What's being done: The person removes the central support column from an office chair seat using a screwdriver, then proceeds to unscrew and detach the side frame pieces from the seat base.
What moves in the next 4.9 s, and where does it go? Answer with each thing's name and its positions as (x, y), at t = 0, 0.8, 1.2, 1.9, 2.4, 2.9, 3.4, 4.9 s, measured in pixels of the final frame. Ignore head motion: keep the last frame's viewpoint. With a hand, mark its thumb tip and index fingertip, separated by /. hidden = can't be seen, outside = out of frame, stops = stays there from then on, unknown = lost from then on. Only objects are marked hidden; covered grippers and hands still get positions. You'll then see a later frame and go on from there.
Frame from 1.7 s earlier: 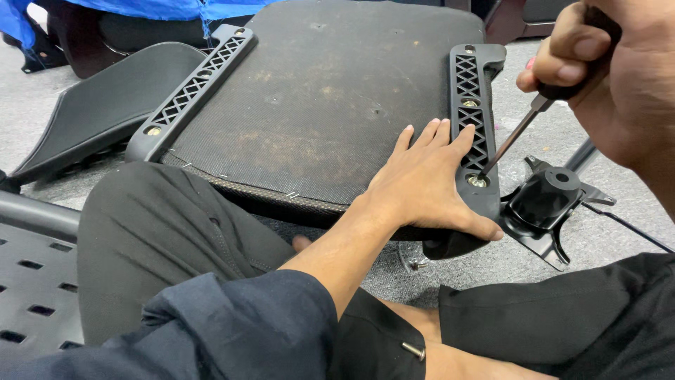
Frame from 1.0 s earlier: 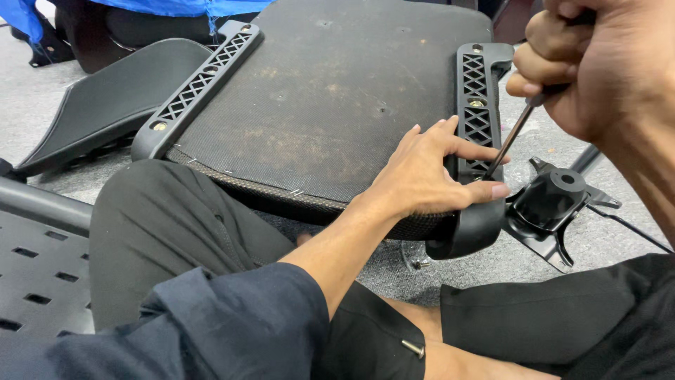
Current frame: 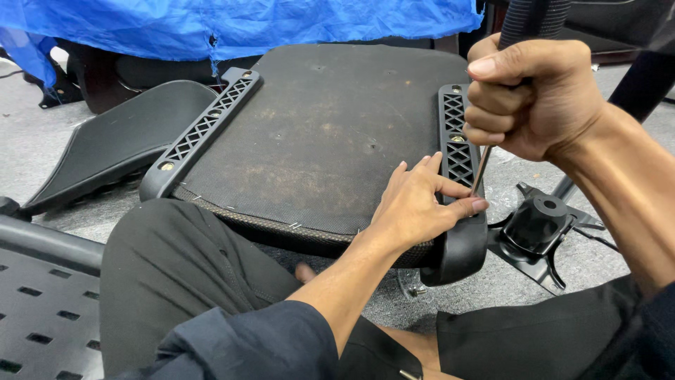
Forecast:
black-handled screwdriver: (515, 74) (489, 91) (504, 78) (500, 81) (507, 75) (496, 83) (475, 70) (481, 63)
brass screw: (469, 211) (469, 211) (469, 211) (469, 211) (468, 211) (466, 213) hidden (468, 195)
left hand: (484, 208)/(474, 203) (477, 206)/(469, 197) (488, 234)/(462, 191) (477, 201)/(474, 189) (468, 201)/(465, 189) (468, 182)/(467, 163) (485, 23)/(492, 44) (493, 229)/(430, 141)
right hand: (483, 66)/(539, 82) outside/(492, 8) outside/(513, 22) (476, 7)/(492, 23) (486, 65)/(482, 103) (460, 79)/(498, 113) (430, 172)/(447, 151) (462, 58)/(456, 66)

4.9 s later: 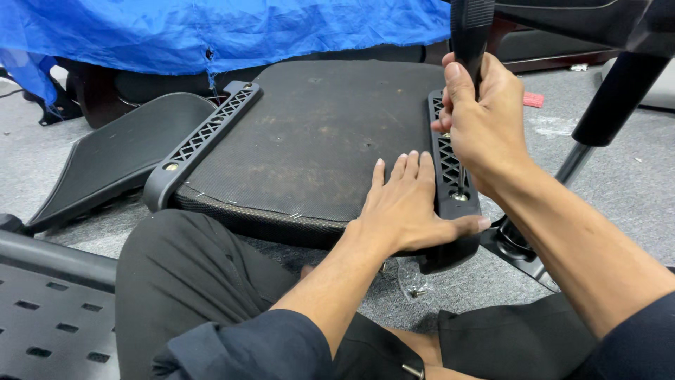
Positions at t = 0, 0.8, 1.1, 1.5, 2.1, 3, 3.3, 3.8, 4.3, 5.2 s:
black-handled screwdriver: (467, 69) (464, 80) (461, 85) (465, 80) (454, 84) (488, 76) (455, 72) (470, 81) (489, 93) (357, 254)
brass screw: (460, 196) (453, 207) (454, 208) (454, 209) (455, 210) (456, 207) (456, 207) (456, 206) (457, 206) (469, 254)
left hand: (486, 230)/(423, 144) (482, 254)/(417, 168) (483, 253)/(417, 170) (488, 255)/(422, 169) (484, 254)/(419, 169) (485, 251)/(418, 167) (486, 254)/(421, 168) (488, 250)/(420, 166) (336, 160)/(320, 138) (260, 159)/(212, 131)
right hand: (448, 64)/(443, 72) (434, 78)/(480, 109) (434, 76)/(457, 113) (455, 73)/(443, 88) (430, 79)/(449, 117) (447, 47)/(465, 78) (421, 44)/(449, 85) (436, 74)/(466, 106) (451, 76)/(475, 115) (341, 244)/(381, 253)

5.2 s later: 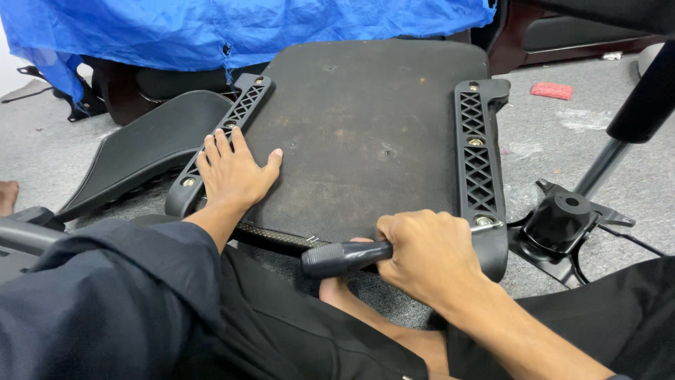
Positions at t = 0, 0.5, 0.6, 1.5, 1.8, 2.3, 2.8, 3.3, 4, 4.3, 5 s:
black-handled screwdriver: (374, 252) (405, 289) (405, 291) (417, 274) (434, 239) (528, 185) (562, 177) (600, 187) (596, 221) (551, 195) (512, 104)
left hand: (276, 155)/(230, 127) (281, 185)/(221, 158) (281, 190)/(220, 162) (386, 214)/(368, 161) (389, 235)/(373, 168) (473, 275)/(467, 207) (482, 242)/(497, 227) (495, 313)/(484, 195) (486, 304)/(479, 195) (506, 274)/(490, 206) (487, 160)/(472, 158)
right hand: (358, 242)/(398, 252) (400, 283)/(415, 281) (409, 291)/(411, 278) (413, 285)/(426, 279) (426, 242)/(444, 246) (478, 173)/(486, 217) (492, 211)/(508, 213) (525, 211)/(539, 206) (512, 237)/(521, 226) (487, 224)/(498, 215) (454, 126)/(482, 114)

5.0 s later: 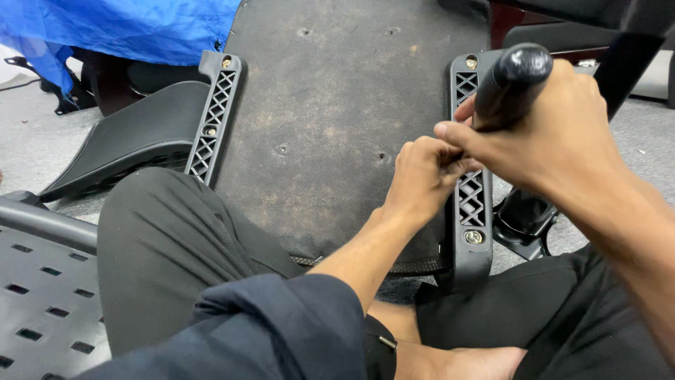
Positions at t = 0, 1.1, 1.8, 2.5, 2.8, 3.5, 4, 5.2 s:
black-handled screwdriver: (499, 106) (500, 210) (457, 201) (442, 218) (438, 217) (466, 182) (518, 125) (471, 163)
left hand: (477, 160)/(462, 158) (414, 293)/(410, 186) (391, 279)/(397, 178) (355, 279)/(383, 183) (372, 287)/(378, 180) (420, 247)/(408, 173) (410, 227)/(423, 185) (447, 224)/(456, 217)
right hand: (444, 126)/(471, 115) (463, 180)/(464, 167) (429, 175)/(435, 164) (412, 190)/(412, 179) (408, 189)/(411, 179) (426, 162)/(429, 148) (467, 155)/(468, 167) (434, 196)/(440, 199)

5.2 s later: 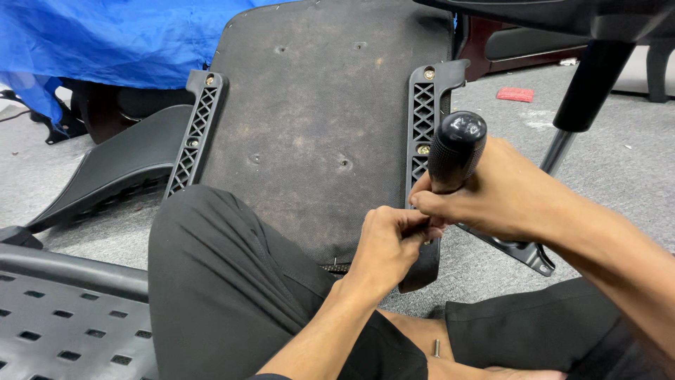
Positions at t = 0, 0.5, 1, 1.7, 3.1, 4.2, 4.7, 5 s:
black-handled screwdriver: (448, 169) (471, 179) (461, 168) (450, 173) (470, 145) (455, 106) (455, 126) (438, 129)
brass screw: hidden hidden hidden hidden hidden (425, 213) (426, 230) (424, 229)
left hand: (431, 228)/(439, 221) (440, 230)/(444, 221) (435, 230)/(439, 221) (419, 231)/(421, 234) (438, 226)/(432, 222) (443, 197)/(433, 206) (442, 217)/(438, 213) (438, 217)/(438, 212)
right hand: (414, 203)/(421, 205) (423, 139)/(439, 168) (426, 168)/(442, 181) (386, 150)/(420, 153) (429, 130)/(437, 141) (420, 94)/(434, 123) (412, 122)/(428, 146) (398, 147)/(429, 159)

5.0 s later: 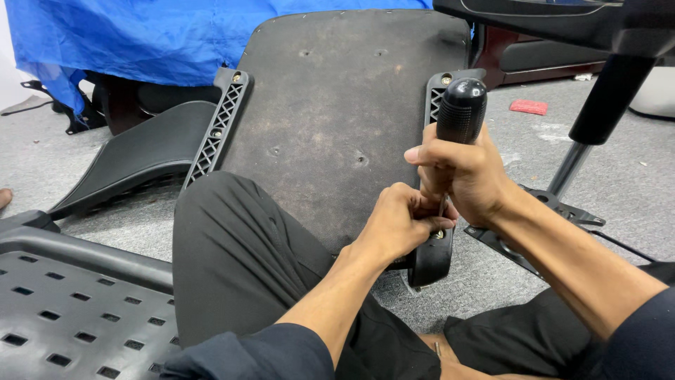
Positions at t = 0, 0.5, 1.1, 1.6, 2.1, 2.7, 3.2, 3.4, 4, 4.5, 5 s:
black-handled screwdriver: (456, 137) (479, 136) (457, 137) (455, 138) (486, 135) (477, 132) (500, 140) (498, 129) (453, 132) (469, 119) (469, 130)
left hand: (451, 223)/(451, 219) (450, 214)/(448, 215) (457, 221)/(451, 216) (457, 223)/(452, 217) (467, 237)/(457, 204) (459, 240)/(451, 212) (467, 252)/(444, 206) (464, 286)/(414, 182) (455, 280)/(414, 187) stops
right hand: (416, 153)/(445, 166) (430, 110)/(448, 137) (412, 145)/(437, 163) (413, 143)/(430, 155) (439, 121)/(453, 150) (438, 145)/(475, 153) (451, 102)/(467, 125) (452, 106)/(464, 129) (419, 145)/(446, 152) (428, 119)/(452, 99) (426, 99)/(442, 141)

